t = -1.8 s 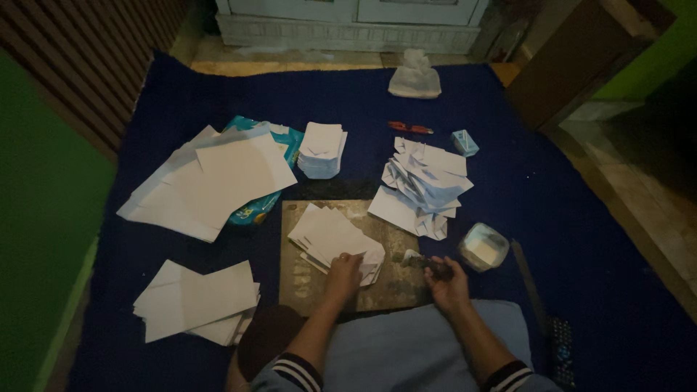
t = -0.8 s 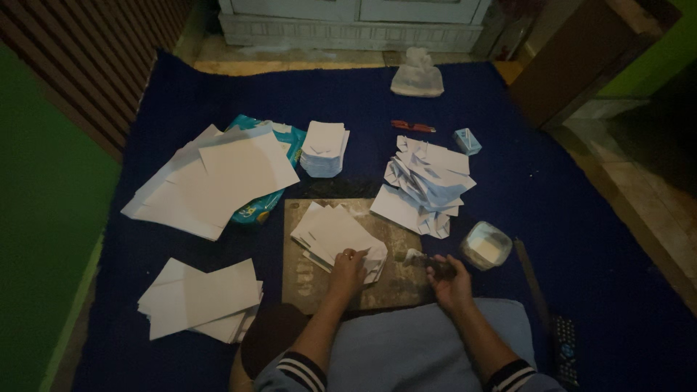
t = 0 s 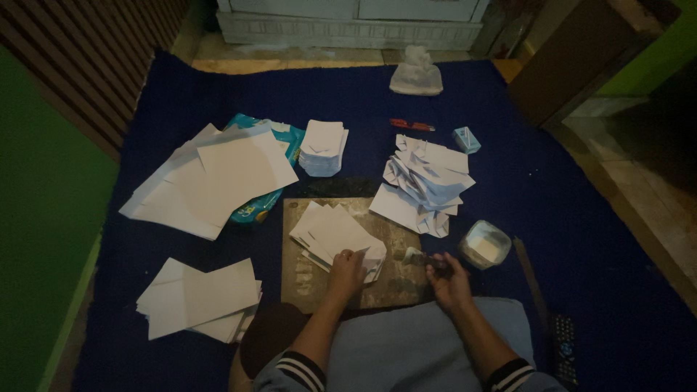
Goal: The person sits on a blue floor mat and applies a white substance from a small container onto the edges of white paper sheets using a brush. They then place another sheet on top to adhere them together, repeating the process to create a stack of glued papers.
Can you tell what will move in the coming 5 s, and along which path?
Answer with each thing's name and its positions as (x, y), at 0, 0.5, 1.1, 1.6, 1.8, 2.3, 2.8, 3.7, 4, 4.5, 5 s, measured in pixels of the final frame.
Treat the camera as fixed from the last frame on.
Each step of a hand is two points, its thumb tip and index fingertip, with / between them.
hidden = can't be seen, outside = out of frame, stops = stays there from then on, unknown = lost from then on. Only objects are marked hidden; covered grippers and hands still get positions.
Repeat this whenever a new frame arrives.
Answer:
glue brush: (429, 260) (429, 262) (430, 262) (429, 263) (425, 263) (411, 261) (399, 269) (446, 270) (439, 257) (437, 249) (432, 250)
left hand: (363, 269)/(362, 252) (365, 270)/(363, 253) (365, 270)/(363, 254) (368, 272)/(364, 253) (368, 274)/(366, 255) (371, 277)/(366, 255) (371, 281)/(367, 258) (371, 279)/(370, 265) (369, 282)/(366, 272) (374, 290)/(361, 269) (374, 298)/(363, 270)
right hand: (448, 255)/(438, 259) (451, 253)/(440, 260) (449, 255)/(440, 259) (451, 261)/(445, 262) (448, 258)/(438, 258) (436, 256)/(431, 257) (412, 266)/(405, 267) (460, 266)/(453, 267) (455, 256)/(446, 258) (452, 246)/(443, 247) (447, 246)/(438, 246)

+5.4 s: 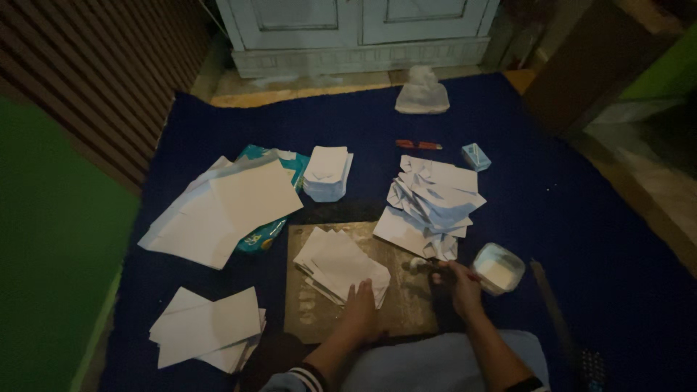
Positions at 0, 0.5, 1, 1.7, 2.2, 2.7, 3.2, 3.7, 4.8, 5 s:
left hand: (386, 328)/(370, 285) (383, 324)/(370, 284) (384, 314)/(373, 283) (388, 317)/(369, 291) (388, 316)/(369, 288) (387, 320)/(371, 292) (381, 319)/(369, 291) (391, 320)/(367, 288) (384, 325)/(370, 290) (385, 327)/(370, 292)

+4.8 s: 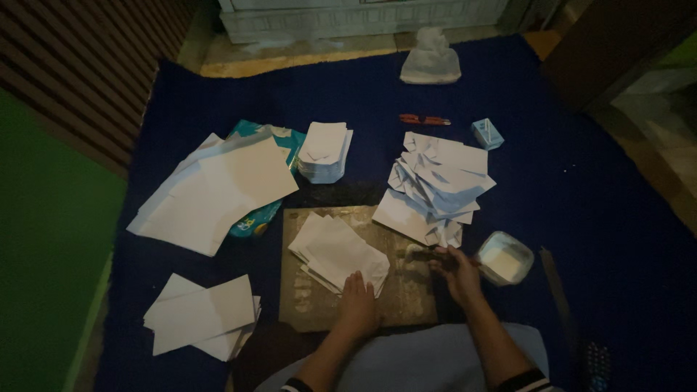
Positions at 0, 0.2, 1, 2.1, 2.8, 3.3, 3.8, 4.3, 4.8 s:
glue brush: (433, 255) (434, 255) (435, 252) (437, 255) (453, 256) (460, 252) (456, 257) (521, 265) (529, 267)
folded white paper envelope: (404, 217) (404, 217) (404, 217) (404, 217) (404, 217) (399, 221) (345, 239) (341, 258) (352, 261)
left hand: (383, 315)/(368, 280) (383, 317)/(368, 281) (381, 306)/(370, 277) (386, 303)/(370, 271) (381, 279)/(368, 277) (425, 253)/(427, 236) (359, 278)/(355, 264) (365, 293)/(359, 278) (371, 296)/(363, 281)
right hand: (453, 248)/(442, 249) (453, 247)/(442, 247) (451, 245)/(439, 246) (454, 246)/(444, 246) (476, 249)/(462, 250) (485, 247)/(470, 249) (479, 248)/(467, 252) (554, 272)/(544, 264) (546, 263)/(536, 262)

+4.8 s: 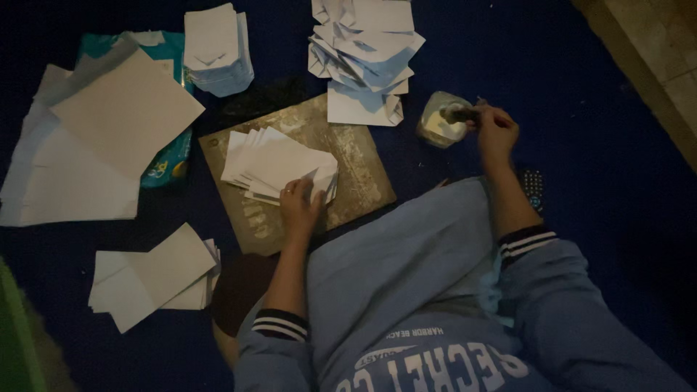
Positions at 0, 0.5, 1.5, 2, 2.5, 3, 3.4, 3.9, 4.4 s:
glue brush: (470, 115) (468, 116) (346, 177) (338, 182) (389, 163) (379, 139) (370, 135) stops
folded white paper envelope: (290, 163) (288, 162) (278, 163) (282, 164) (286, 161) (281, 161) (279, 160) stops
left hand: (321, 193)/(308, 181) (320, 194)/(307, 181) (319, 196)/(306, 179) (321, 196)/(305, 178) (319, 195)/(315, 183) (322, 198)/(311, 186) (327, 203)/(308, 184) (320, 206)/(301, 182) (323, 209)/(302, 184)
right hand: (486, 106)/(476, 108) (480, 109)/(473, 111) (361, 169)/(355, 173) (351, 177)/(346, 181) (404, 154)/(393, 158) (391, 127)/(382, 132) (390, 123)/(382, 127) (389, 126)/(381, 128) (388, 121)/(376, 128)

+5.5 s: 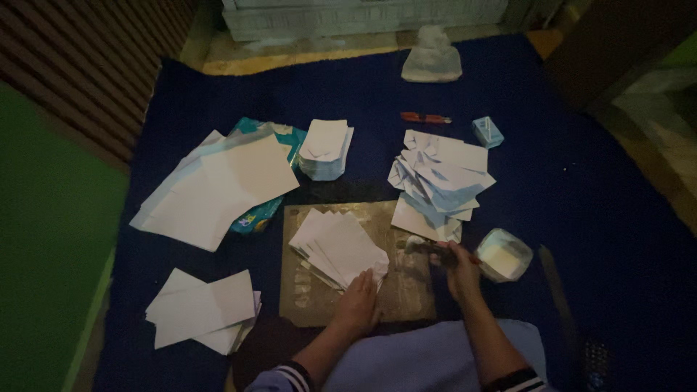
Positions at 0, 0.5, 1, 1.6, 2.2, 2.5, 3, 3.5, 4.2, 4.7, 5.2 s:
left hand: (378, 313)/(370, 281) (383, 311)/(371, 280) (382, 302)/(371, 276) (381, 311)/(369, 278) (378, 307)/(369, 276) (377, 306)/(368, 279) (380, 303)/(370, 278) (371, 286)/(368, 282) (394, 277)/(399, 284) (404, 327)/(415, 318) (399, 266)/(407, 249)

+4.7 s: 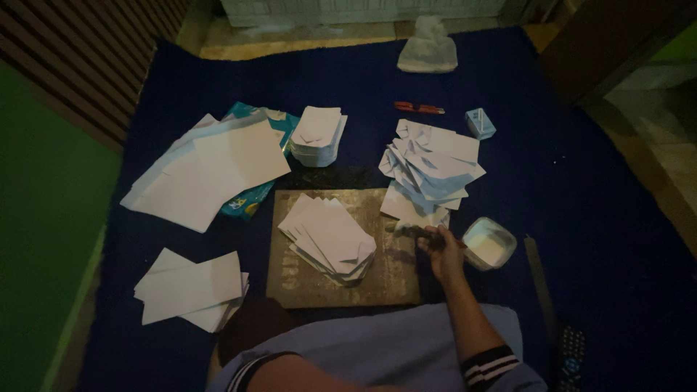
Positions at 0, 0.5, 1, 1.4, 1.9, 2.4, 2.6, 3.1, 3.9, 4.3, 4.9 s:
glue brush: (425, 232) (424, 232) (401, 256) (404, 261) (398, 259) (424, 243) (429, 241) (434, 246) (427, 255) (429, 257) (433, 254)
folded white paper envelope: (444, 170) (444, 170) (444, 170) (452, 174) (449, 159) (324, 227) (331, 232) (338, 231) (339, 226) stops
left hand: (386, 297)/(398, 291) (384, 239)/(393, 223) (423, 186)/(421, 173) (419, 172)/(433, 149) (431, 163)/(429, 159) (325, 256)/(332, 241) (348, 280)/(346, 263) (362, 273)/(356, 258) (361, 264)/(357, 247) stops
right hand: (443, 228)/(435, 228) (445, 226)/(434, 227) (422, 245)/(409, 248) (414, 248)/(405, 252) (417, 245)/(407, 250) (438, 235)/(430, 236) (448, 236)/(442, 237) (451, 242)/(448, 243) (446, 251)/(441, 251) (448, 253)/(441, 254) (453, 252)/(444, 252)

